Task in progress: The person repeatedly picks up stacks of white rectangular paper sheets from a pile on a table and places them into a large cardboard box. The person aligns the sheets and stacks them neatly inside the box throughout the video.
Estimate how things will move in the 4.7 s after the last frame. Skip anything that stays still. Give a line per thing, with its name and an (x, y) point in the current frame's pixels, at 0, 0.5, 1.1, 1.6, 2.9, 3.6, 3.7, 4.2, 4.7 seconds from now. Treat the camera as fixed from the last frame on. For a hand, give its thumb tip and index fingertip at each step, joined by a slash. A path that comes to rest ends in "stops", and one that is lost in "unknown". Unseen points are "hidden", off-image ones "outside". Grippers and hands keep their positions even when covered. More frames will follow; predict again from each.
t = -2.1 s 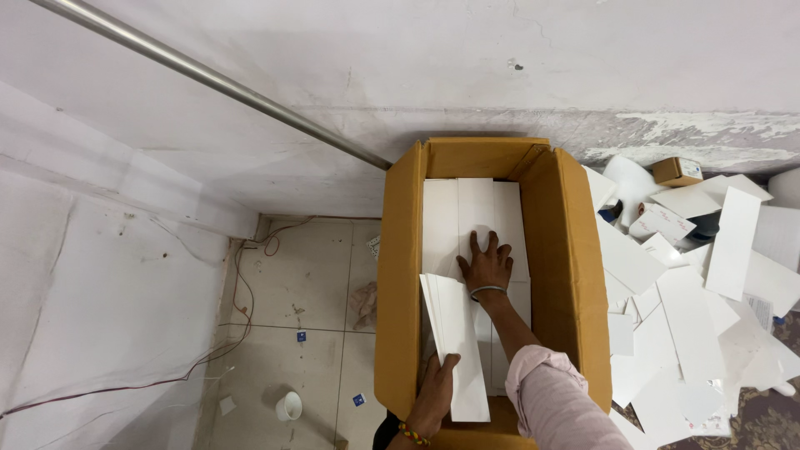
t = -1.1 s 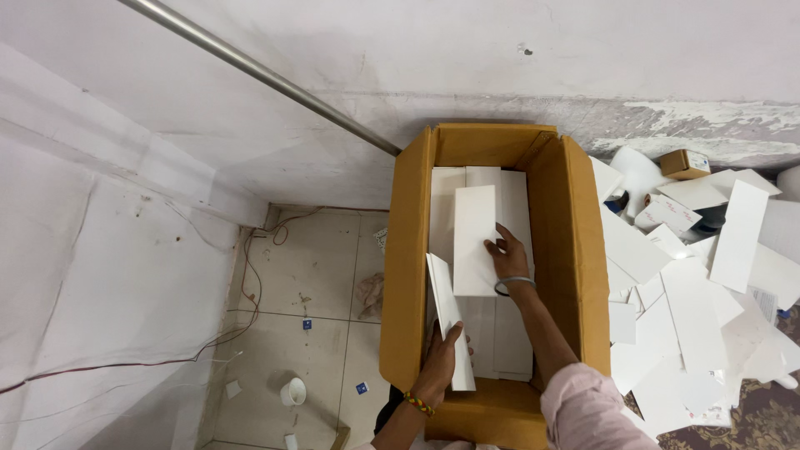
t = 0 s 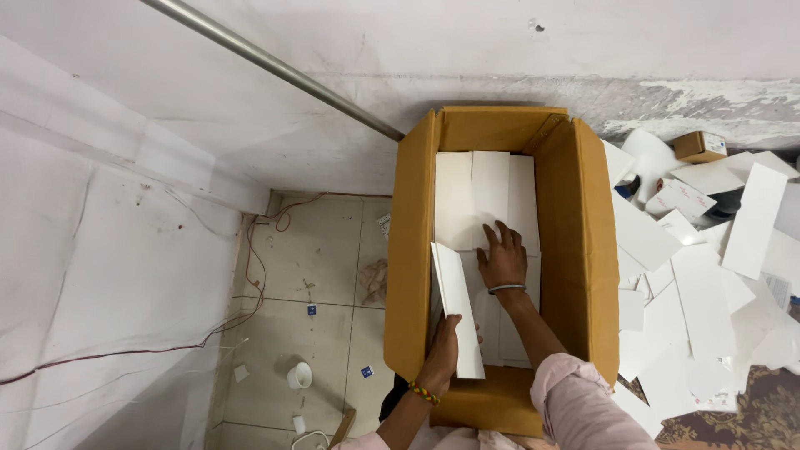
left hand: (457, 316)/(468, 317) (456, 316)/(466, 320) (454, 315)/(462, 315) (454, 315)/(461, 314) (468, 322)/(450, 306) (466, 321)/(455, 313) stops
right hand: (481, 252)/(486, 228) (495, 279)/(507, 269) (481, 296)/(484, 293) (506, 316)/(511, 302) (502, 294)/(503, 284) (482, 316)/(489, 281) (481, 320)/(490, 283) (465, 325)/(476, 295) (469, 330)/(469, 318)

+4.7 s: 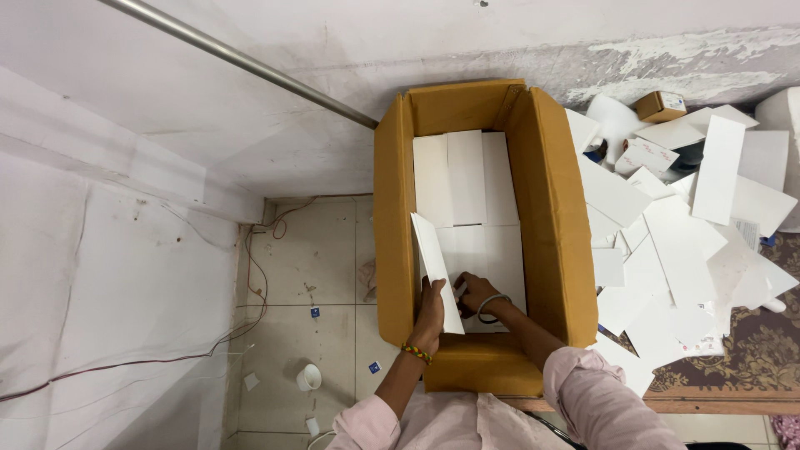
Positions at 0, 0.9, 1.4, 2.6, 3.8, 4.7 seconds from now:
first stack of white paper sheets: (436, 271) (452, 266) (453, 266) (445, 262) (448, 262) (466, 194)
white rectangular paper sheet: hidden (487, 264) (495, 262) (506, 275) stops
white rectangular paper sheet: hidden hidden hidden (479, 234) (495, 170) (509, 176)
left hand: (443, 283)/(445, 284) (453, 283)/(453, 278) (452, 283)/(454, 278) (447, 277)/(439, 262) (448, 279)/(439, 263) (472, 287)/(452, 268)
right hand: (459, 296)/(459, 286) (500, 250)/(501, 241) (480, 275)/(493, 237) (493, 225)/(495, 212) (478, 220)/(483, 188) (487, 200)/(487, 175)

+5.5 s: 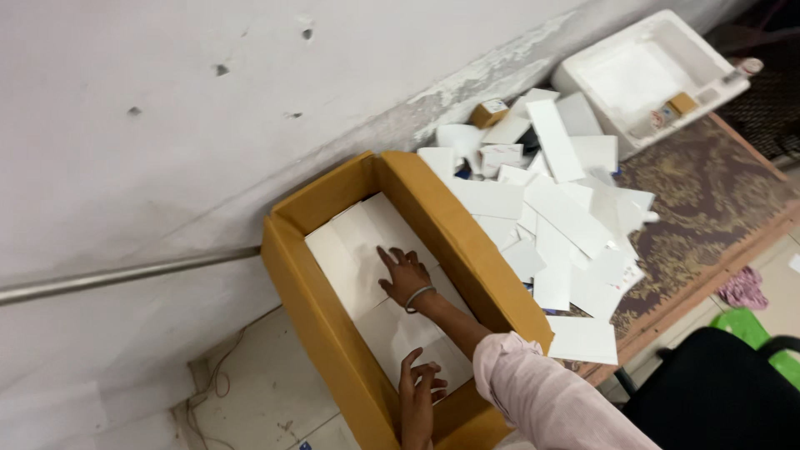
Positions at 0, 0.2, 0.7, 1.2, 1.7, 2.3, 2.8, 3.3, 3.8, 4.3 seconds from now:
second stack of white paper sheets: (580, 340) (580, 340) (580, 340) (580, 340) (580, 340) (580, 340) (586, 337) (591, 335) (597, 332) (582, 345)
left hand: (428, 361)/(424, 349) (436, 356)/(432, 344) (521, 353)/(511, 334) (521, 356)/(498, 344) (524, 351)/(505, 346) (567, 325)/(545, 293) (554, 272)/(516, 254) unknown
right hand: (381, 283)/(381, 247) (416, 331)/(409, 295) (517, 345)/(506, 330) (527, 366)/(513, 340) (520, 365)/(509, 344) (590, 295)/(611, 283) (609, 276)/(635, 263) (607, 275)/(620, 265) (595, 295)/(604, 284) (600, 325)/(624, 309)

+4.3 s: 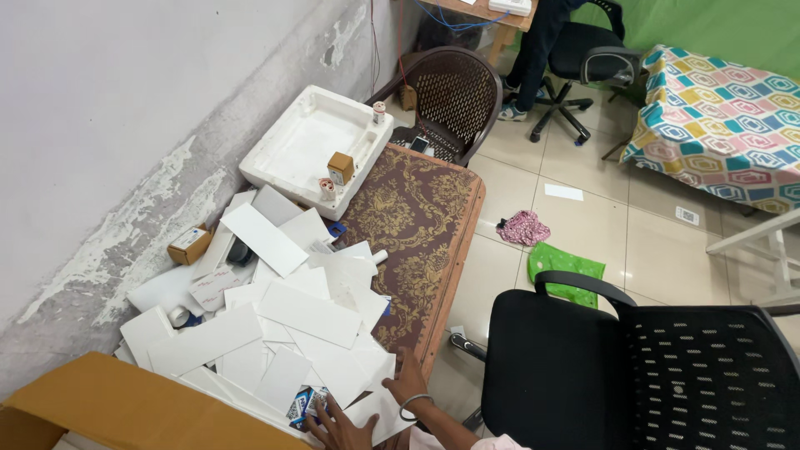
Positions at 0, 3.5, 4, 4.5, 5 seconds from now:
second stack of white paper sheets: (375, 415) (351, 418) (371, 408) (372, 400) (346, 408)
right hand: (382, 382)/(397, 350) (377, 427)/(378, 413) (407, 403)/(403, 390) (416, 418)/(409, 398) (393, 448)/(383, 433)

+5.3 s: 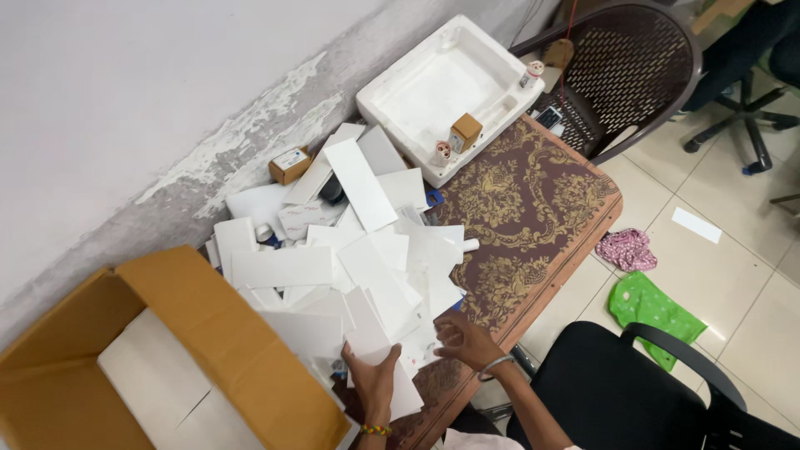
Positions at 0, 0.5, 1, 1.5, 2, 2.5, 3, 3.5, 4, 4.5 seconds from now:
second stack of white paper sheets: (381, 354) (380, 329) (375, 317) (378, 323) (431, 346) (390, 413) (388, 447) (388, 428) (394, 406) (380, 348)
left hand: (401, 345)/(348, 342) (400, 326)/(349, 326) (401, 329)/(350, 318) (399, 325)/(352, 318) (437, 344)/(396, 325) (404, 406)/(394, 378) outside/(398, 407) (400, 442)/(384, 401) (400, 392)/(394, 362) (385, 345)/(370, 315)
right hand: (434, 355)/(435, 325) (397, 289)/(414, 251) (388, 293)/(397, 287) (408, 291)/(410, 285) (446, 343)/(445, 336) (394, 449)/(398, 404) (415, 438)/(399, 410) (380, 414)/(383, 386) (403, 430)/(402, 370) (412, 443)/(404, 371)

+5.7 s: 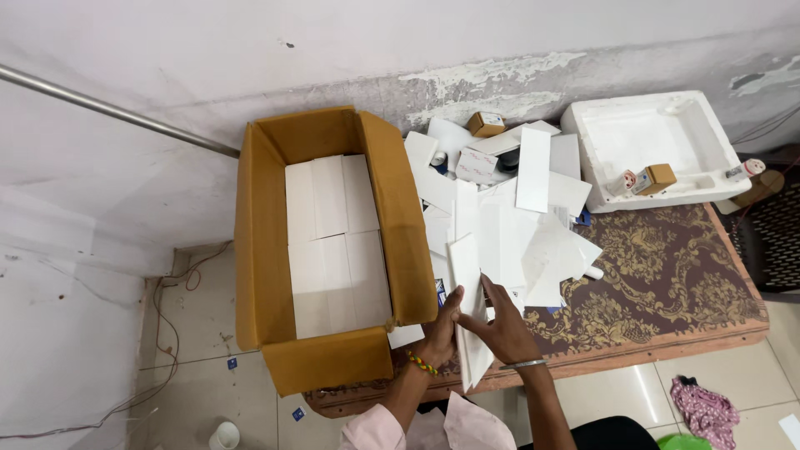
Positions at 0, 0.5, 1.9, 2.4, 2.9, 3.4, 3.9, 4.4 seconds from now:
second stack of white paper sheets: (470, 310) (463, 275) (441, 311) (308, 309) (289, 287) (275, 278) (287, 279) (299, 290)
white rectangular paper sheet: hidden hidden hidden (320, 303) (302, 249) (332, 179) (340, 184) (343, 183)
left hand: (467, 295)/(473, 284) (494, 306)/(459, 245) (433, 297)/(449, 276) (289, 295)/(317, 288) (273, 263)/(291, 263) (258, 255)/(293, 255) (275, 262)/(299, 268) (287, 271)/(295, 285)
right hand: (459, 319)/(487, 273) (467, 319)/(468, 260) (443, 346)/(461, 293) (321, 318)/(342, 292) (297, 299)/(311, 247) (321, 221)/(327, 194) (337, 229)/(336, 201) (342, 223)/(339, 196)

